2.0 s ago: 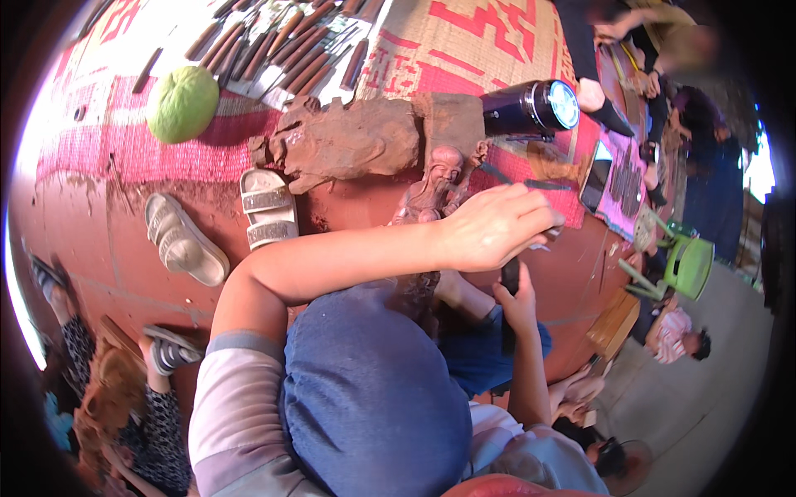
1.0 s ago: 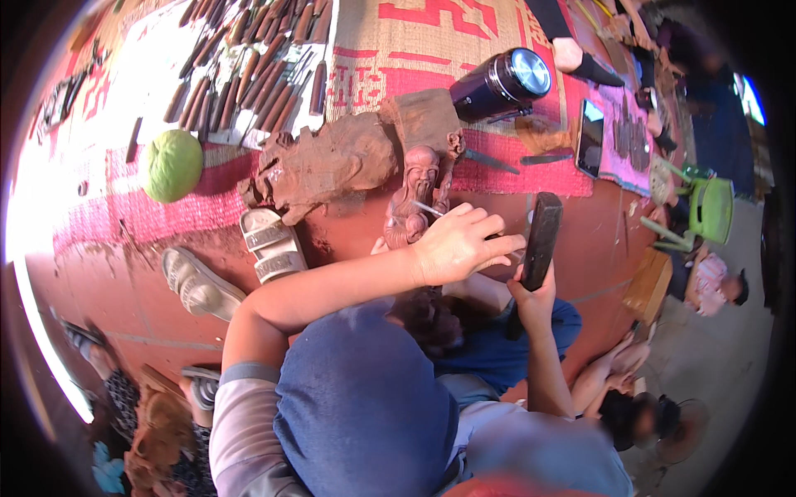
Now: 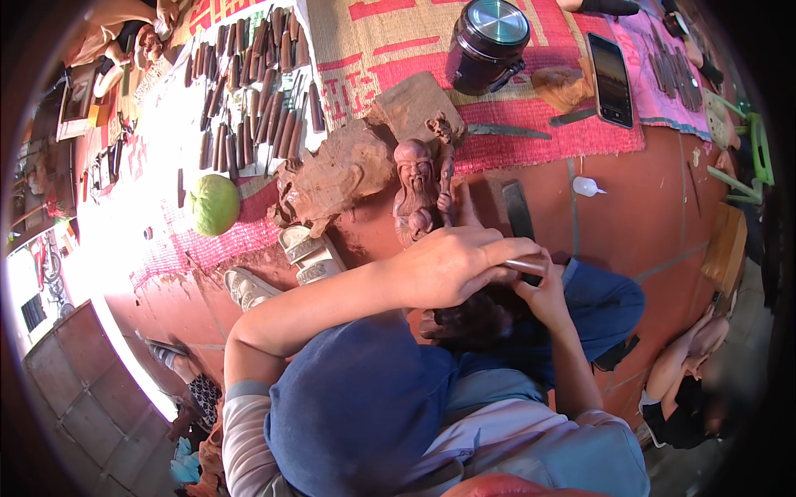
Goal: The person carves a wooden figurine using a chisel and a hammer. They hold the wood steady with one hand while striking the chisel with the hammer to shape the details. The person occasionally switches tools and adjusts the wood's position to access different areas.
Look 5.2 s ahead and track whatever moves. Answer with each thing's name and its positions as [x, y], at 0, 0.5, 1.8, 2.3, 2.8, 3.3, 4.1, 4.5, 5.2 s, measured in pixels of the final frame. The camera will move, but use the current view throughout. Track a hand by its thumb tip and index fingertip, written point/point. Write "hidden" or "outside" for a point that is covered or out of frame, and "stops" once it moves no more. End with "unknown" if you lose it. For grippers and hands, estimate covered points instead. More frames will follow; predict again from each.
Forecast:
dark flat wooden mallet: [522, 234] [576, 240] [541, 248] [528, 228] [523, 216] [523, 202] [673, 317] [693, 330] [546, 231]
wood-handled chisel: [512, 263] [529, 198] [333, 179] [270, 146] [284, 169] [327, 173] [141, 446] [148, 472] [130, 288]
left hand: [504, 279]/[534, 247] [517, 217]/[536, 181] [378, 183]/[364, 166] [303, 156]/[299, 146] [329, 178]/[319, 167] [368, 203]/[367, 187] [146, 434]/[131, 414] [151, 463]/[132, 445] [170, 284]/[169, 259]
right hand: [517, 280]/[525, 250] [541, 276]/[556, 247] [523, 287]/[532, 260] [519, 257]/[523, 239] [518, 247]/[530, 224] [531, 233]/[544, 215] [652, 354]/[673, 340] [675, 374]/[700, 357] [554, 294]/[560, 273]

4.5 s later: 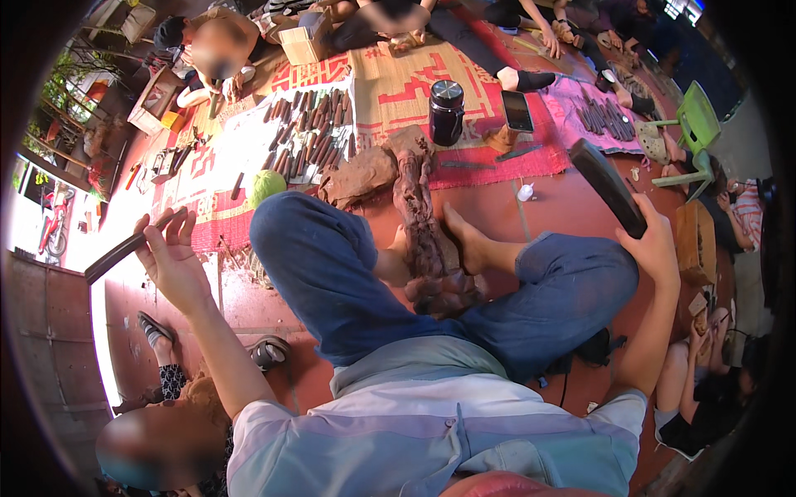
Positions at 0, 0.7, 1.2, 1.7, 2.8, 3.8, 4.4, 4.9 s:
dark flat wooden mallet: [612, 195] [506, 236] [495, 235] [486, 213] stops
wood-handled chisel: [129, 246] [244, 140] [372, 200] [445, 208] [473, 180] [457, 174] [383, 119] [286, 147]
carved wooden figurine: [423, 230] [423, 230] [423, 230] [418, 213] [397, 234] [398, 213] [384, 175] [393, 206]
left hand: [148, 232]/[147, 214] [267, 150]/[273, 142] [373, 219]/[376, 215] [407, 212]/[406, 205] [391, 228]/[395, 221] [395, 212]/[393, 206] [375, 162]/[380, 155] [281, 150]/[284, 147]
right hand: [620, 231]/[628, 201] [521, 282]/[524, 268] [496, 252]/[498, 236] [444, 203]/[432, 208] [465, 181]/[464, 178] [453, 176]/[451, 174] [370, 128]/[370, 128] [404, 176]/[387, 165]

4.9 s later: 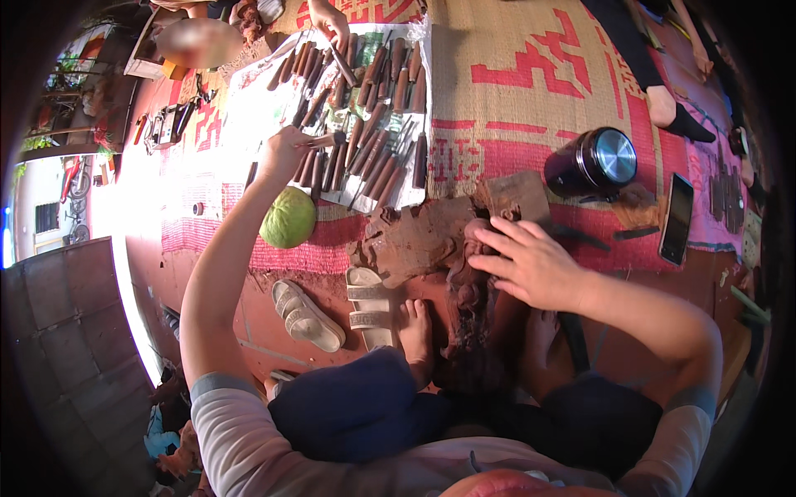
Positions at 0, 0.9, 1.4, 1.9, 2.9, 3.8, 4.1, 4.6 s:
dark flat wooden mallet: [575, 340] [575, 340] [575, 340] [575, 340] [575, 340] [577, 325] [579, 335] [582, 321]
wood-handled chisel: hidden [284, 72] [282, 73] [283, 73] [488, 197] [460, 189] [470, 186] [463, 171]
carved wooden figurine: [470, 301] [476, 312] [478, 320] [478, 313] stops
left hand: [310, 146]/[315, 142] [292, 89]/[283, 80] [301, 85]/[299, 80] [275, 85]/[276, 82] [418, 147]/[431, 128] [475, 229]/[480, 219] [476, 230]/[483, 221] [478, 218]/[483, 207]
right hand: [501, 284]/[480, 260] [527, 306]/[493, 292] [529, 311]/[495, 294] [532, 307]/[496, 291] [558, 253]/[554, 228] [564, 335]/[581, 315] [572, 360]/[589, 338] [576, 344]/[584, 319]

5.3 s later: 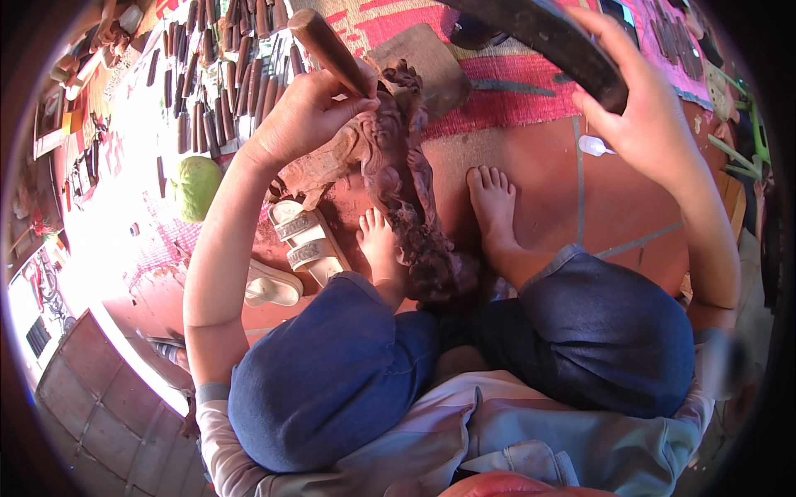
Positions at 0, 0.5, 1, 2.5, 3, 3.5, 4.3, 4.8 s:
dark flat wooden mallet: [547, 35] [545, 36] [494, 21] [579, 48] [583, 49] [480, 48] [488, 33] [576, 47]
wood-handled chisel: [338, 60] [331, 60] [341, 64] [329, 73] [336, 69] [358, 92] [330, 73] [330, 78]
right hand: [578, 85]/[568, 11] [576, 83]/[564, 8] [575, 47]/outside [571, 42]/outside [569, 44]/outside [577, 55]/outside [563, 55]/outside [551, 20]/outside

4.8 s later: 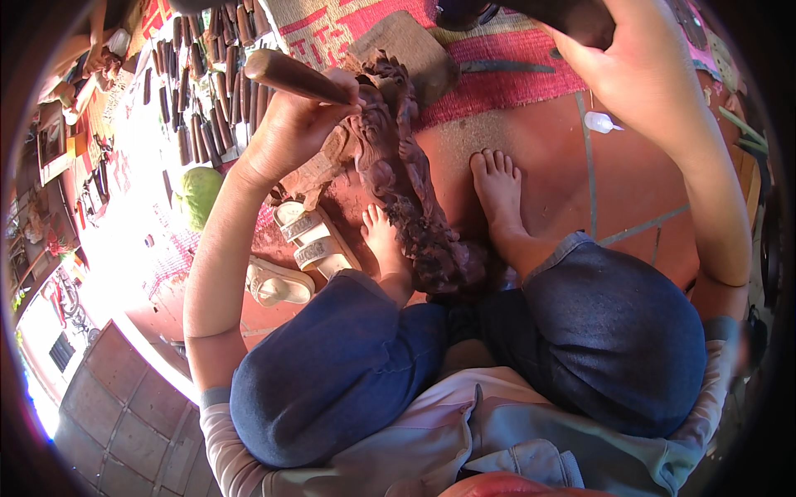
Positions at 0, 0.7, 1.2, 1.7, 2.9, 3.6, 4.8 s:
dark flat wooden mallet: [535, 10] [422, 25] [438, 18] [441, 21] [437, 20] [441, 15] [453, 21]
wood-handled chisel: [308, 81] [321, 89] [288, 73] [308, 78] [320, 93] [302, 85] [300, 80]

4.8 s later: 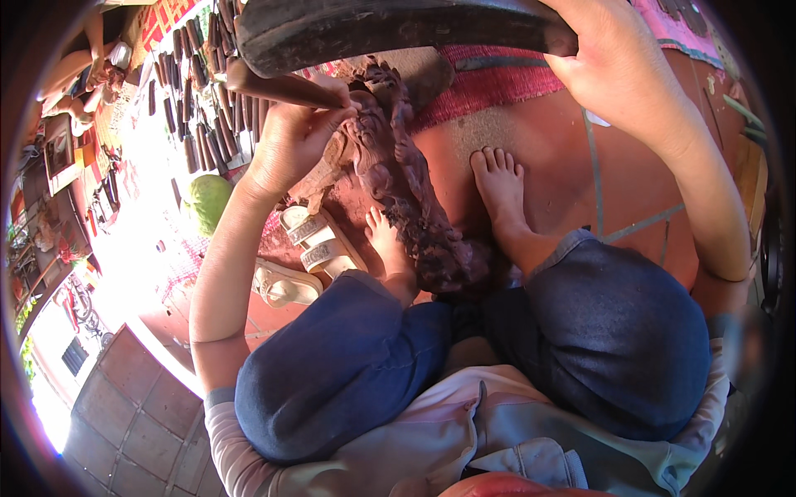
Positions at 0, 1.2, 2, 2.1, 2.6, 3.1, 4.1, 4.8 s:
dark flat wooden mallet: [429, 22] [436, 25] [393, 17] [404, 32] [415, 39] [518, 124] [517, 207] [518, 242]
wood-handled chisel: [294, 88] [296, 86] [319, 97] [322, 102] [320, 119] [481, 274] [400, 207] [401, 201]
left hand: [343, 112]/[344, 98] [337, 112]/[342, 103] [353, 117]/[353, 109] [354, 116]/[349, 107] [354, 123]/[357, 109] [466, 287]/[491, 241] [434, 260]/[419, 243] [442, 249]/[418, 243]
right hand: [538, 27]/outside [521, 35]/outside [509, 18]/outside [537, 30]/outside [550, 36]/outside [529, 167]/[519, 126] [535, 178]/[518, 165] [529, 197]/[505, 205]

